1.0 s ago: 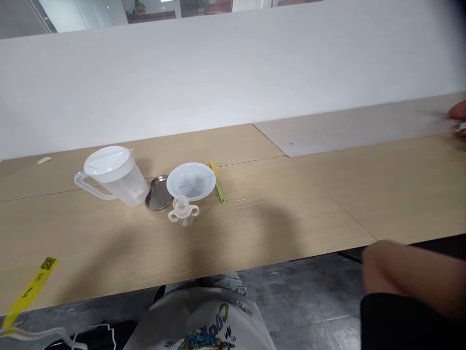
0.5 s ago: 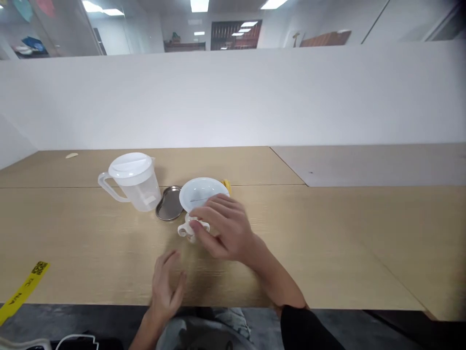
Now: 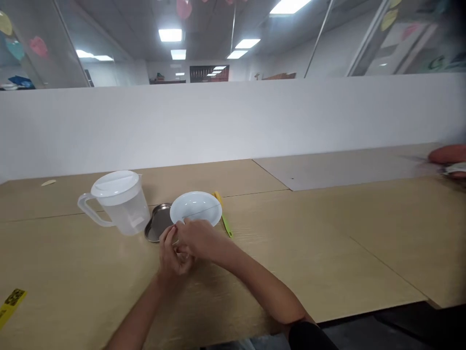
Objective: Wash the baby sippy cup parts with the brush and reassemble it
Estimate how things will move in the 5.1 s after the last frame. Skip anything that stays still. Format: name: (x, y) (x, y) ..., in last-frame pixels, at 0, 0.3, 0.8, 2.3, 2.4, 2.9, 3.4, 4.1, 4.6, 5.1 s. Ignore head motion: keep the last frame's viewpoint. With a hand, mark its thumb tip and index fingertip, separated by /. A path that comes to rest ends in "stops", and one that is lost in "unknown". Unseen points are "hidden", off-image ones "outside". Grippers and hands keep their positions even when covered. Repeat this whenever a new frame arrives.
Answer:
clear sippy cup body with white handles: (182, 253) (184, 244) (191, 248) (191, 247) (191, 247) (191, 249) (194, 247) (193, 244) (192, 248) (191, 248)
white screw collar ring: (187, 239) (187, 239) (187, 239) (187, 239) (187, 239) (188, 239) (189, 239) (194, 232) (199, 213) (209, 199)
translucent silicone nipple: hidden hidden hidden (188, 232) (188, 232) hidden hidden (194, 223) (200, 204) (211, 192)
thin straw with white weighted end: hidden hidden hidden hidden hidden hidden hidden hidden (197, 235) (208, 219)
clear sippy cup cap: hidden hidden (184, 218) (193, 204) hidden hidden hidden hidden hidden hidden
left hand: (190, 249)/(173, 228) (196, 245)/(174, 221) (197, 244)/(179, 223) (196, 244)/(181, 224) (196, 244)/(181, 224) (196, 244)/(180, 222) (196, 243)/(183, 223) (198, 244)/(186, 228) (190, 240)/(186, 228) (181, 230)/(184, 224)
right hand: (178, 247)/(181, 231) (177, 245)/(180, 228) (171, 244)/(185, 230) (191, 212)/(196, 210) (182, 219)/(190, 222) (180, 243)/(185, 237) (179, 231)/(188, 226) (200, 219)/(189, 223) (205, 201)/(198, 198) (212, 187)/(210, 184)

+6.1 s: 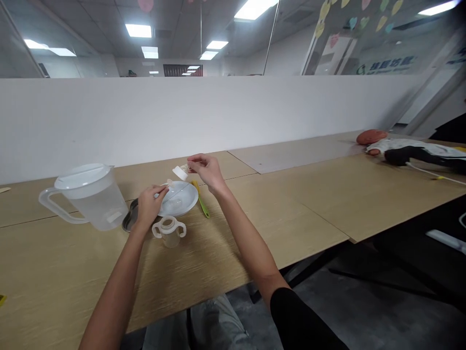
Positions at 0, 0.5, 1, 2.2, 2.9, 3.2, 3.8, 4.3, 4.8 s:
white screw collar ring: (180, 173) (176, 179) (172, 189) (159, 193) (159, 207) (162, 209) (166, 207) stops
translucent silicone nipple: (186, 168) (181, 174) (176, 184) (173, 178) hidden hidden (178, 205) stops
thin straw with white weighted end: (167, 185) (170, 197) hidden hidden hidden hidden hidden hidden hidden
left hand: (168, 188)/(169, 187) (172, 199)/(173, 199) (165, 188)/(162, 179) (165, 196)/(158, 185) (165, 206)/(163, 203) (163, 207)/(163, 204) (128, 210)/(122, 202) (77, 225)/(65, 228) unknown
right hand: (187, 162)/(188, 161) (181, 168)/(182, 166) (176, 180)/(173, 176) (174, 181)/(171, 178) (185, 204)/(181, 202) (174, 202)/(172, 199) (199, 190)/(196, 191) (204, 203)/(205, 207) (199, 206)/(204, 207)

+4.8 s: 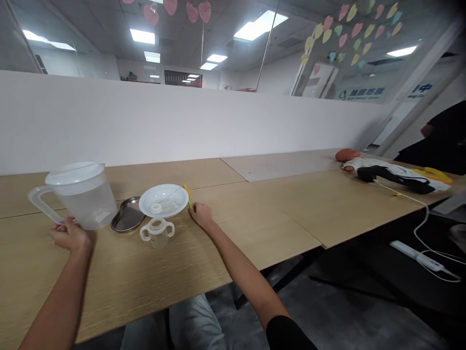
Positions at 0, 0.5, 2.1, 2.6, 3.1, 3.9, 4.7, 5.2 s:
translucent plastic pitcher with lid: (87, 196) (89, 196) (106, 203) (106, 202) (107, 203) (107, 204) (97, 204) (102, 204)

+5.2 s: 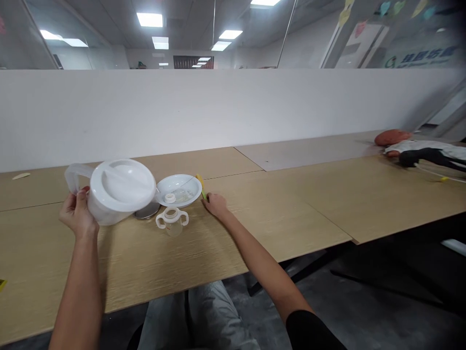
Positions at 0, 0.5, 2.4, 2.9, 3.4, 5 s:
translucent plastic pitcher with lid: (118, 193) (130, 197) (101, 191) stops
left hand: (85, 192)/(85, 189) (95, 190)/(92, 184) (73, 207)/(71, 208) unknown

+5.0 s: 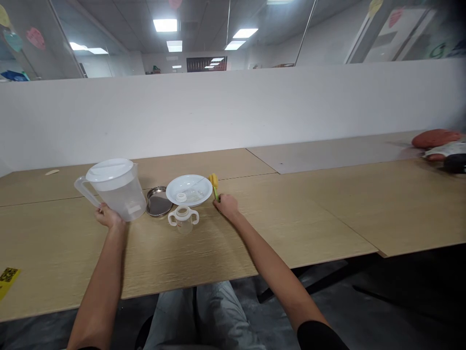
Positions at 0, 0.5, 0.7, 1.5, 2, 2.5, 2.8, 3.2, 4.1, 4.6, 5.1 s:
yellow sponge brush with green handle: (216, 190) (217, 188) (217, 186) (218, 186) (218, 186) (218, 185) (219, 179) (203, 176) (198, 179) stops
thin straw with white weighted end: hidden hidden hidden hidden hidden hidden hidden (186, 165) (177, 169) (179, 168) (178, 166)
left hand: (104, 204)/(105, 203) (108, 199)/(86, 196) (172, 189)/(172, 186) (189, 194)/(187, 189) (193, 200)/(192, 199) (192, 199)/(190, 198) (188, 187)/(187, 189) (183, 167)/(189, 172) (180, 169)/(179, 173) (179, 169)/(179, 173) (178, 168)/(176, 165)
right hand: (216, 200)/(220, 201) (218, 198)/(221, 200) (218, 198)/(221, 198) (218, 199)/(222, 199) (219, 198)/(221, 199) (219, 197)/(222, 198) (220, 192)/(222, 193) (210, 191)/(209, 186) (209, 195)/(205, 187) stops

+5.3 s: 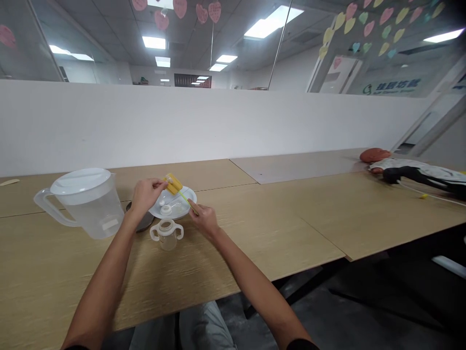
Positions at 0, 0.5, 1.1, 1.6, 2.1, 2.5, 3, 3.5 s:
thin straw with white weighted end: (165, 182) (155, 181) (158, 191) (158, 183) (139, 214) (137, 213) stops
left hand: (167, 182)/(166, 186) (155, 182)/(152, 183) (163, 185)/(161, 193) (159, 183)/(156, 187) (142, 200)/(140, 202) (144, 198)/(141, 199) (175, 205)/(173, 203) (162, 184)/(162, 176)

